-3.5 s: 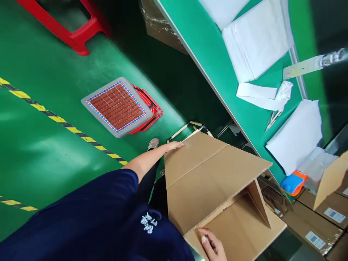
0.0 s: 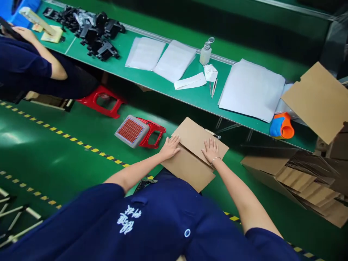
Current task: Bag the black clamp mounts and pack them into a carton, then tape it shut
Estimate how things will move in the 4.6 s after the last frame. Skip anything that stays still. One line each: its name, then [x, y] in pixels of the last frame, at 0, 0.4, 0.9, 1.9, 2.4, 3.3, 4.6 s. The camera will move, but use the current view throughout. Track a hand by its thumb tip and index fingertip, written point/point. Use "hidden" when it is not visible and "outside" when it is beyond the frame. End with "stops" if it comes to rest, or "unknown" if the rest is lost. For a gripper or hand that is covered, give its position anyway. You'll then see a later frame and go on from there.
brown cardboard carton: [194, 152] [192, 153] [193, 154] [193, 154] [192, 153] [194, 153] [186, 155]
left hand: [176, 150]/[178, 141] [177, 145]/[179, 134] [197, 151]/[196, 155] [197, 150]/[199, 147] [181, 144]/[178, 135] [174, 151]/[172, 147] [185, 138]/[180, 131]
right hand: [203, 149]/[205, 141] [214, 153]/[211, 144] [228, 146]/[220, 143] [228, 136]/[223, 133] [203, 148]/[204, 139] [193, 153]/[198, 143] [266, 128]/[275, 124]

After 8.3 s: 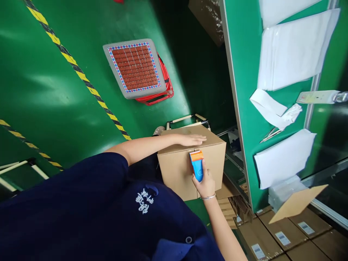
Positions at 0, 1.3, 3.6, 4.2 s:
orange and blue tape dispenser: [197, 165] [195, 197] [188, 200] [185, 215]
left hand: [201, 142]/[205, 139] [207, 165]/[211, 155] [207, 192]/[206, 188] [202, 224]/[197, 217]
right hand: [195, 174]/[204, 160] [193, 206]/[200, 193] [186, 203]/[191, 198] [178, 218]/[187, 217]

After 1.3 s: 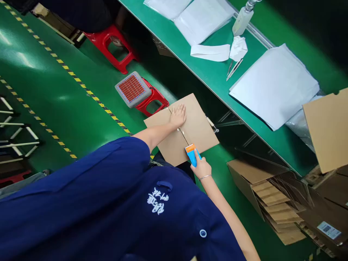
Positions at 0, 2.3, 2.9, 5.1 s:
orange and blue tape dispenser: [192, 155] [203, 183] [182, 170] [148, 172]
left hand: [187, 118]/[189, 109] [221, 165]/[219, 162] [199, 170]/[193, 166] unknown
right hand: [193, 165]/[196, 150] [203, 186]/[210, 183] [175, 173]/[188, 175] [142, 172]/[153, 174]

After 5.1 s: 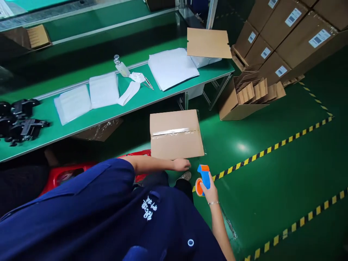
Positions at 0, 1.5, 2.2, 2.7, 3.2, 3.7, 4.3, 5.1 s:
brown cardboard carton: [176, 135] [176, 135] [177, 136] [170, 132] [169, 131] [169, 130] [170, 130] [165, 136]
orange and blue tape dispenser: [203, 179] [149, 148] [155, 175] [197, 144] [197, 131] stops
right hand: [200, 182]/[206, 172] [136, 152]/[149, 142] [149, 171]/[156, 169] [186, 150]/[193, 142] [159, 126]/[162, 119] [161, 127]/[164, 121] [162, 128]/[164, 121] [154, 118]/[155, 110]

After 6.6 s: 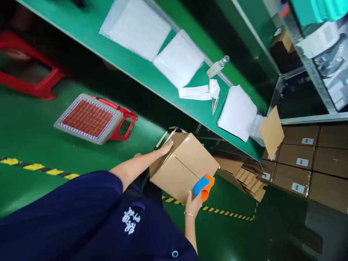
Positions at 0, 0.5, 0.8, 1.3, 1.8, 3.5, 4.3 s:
brown cardboard carton: [183, 167] [188, 174] [188, 172] [192, 172] [199, 178] [203, 181] [202, 183]
orange and blue tape dispenser: [203, 187] [212, 123] [237, 123] [253, 146] [250, 146] stops
left hand: [179, 140]/[179, 140] [170, 162]/[168, 153] [169, 162]/[165, 153] [175, 165]/[170, 152] [213, 162]/[214, 157] [205, 175]/[209, 168] [215, 164]/[213, 162]
right hand: [193, 190]/[202, 189] [212, 135]/[211, 133] [235, 133]/[236, 130] [248, 155]/[251, 153] [190, 215]/[184, 207] [209, 206]/[205, 197] [191, 203]/[188, 195]

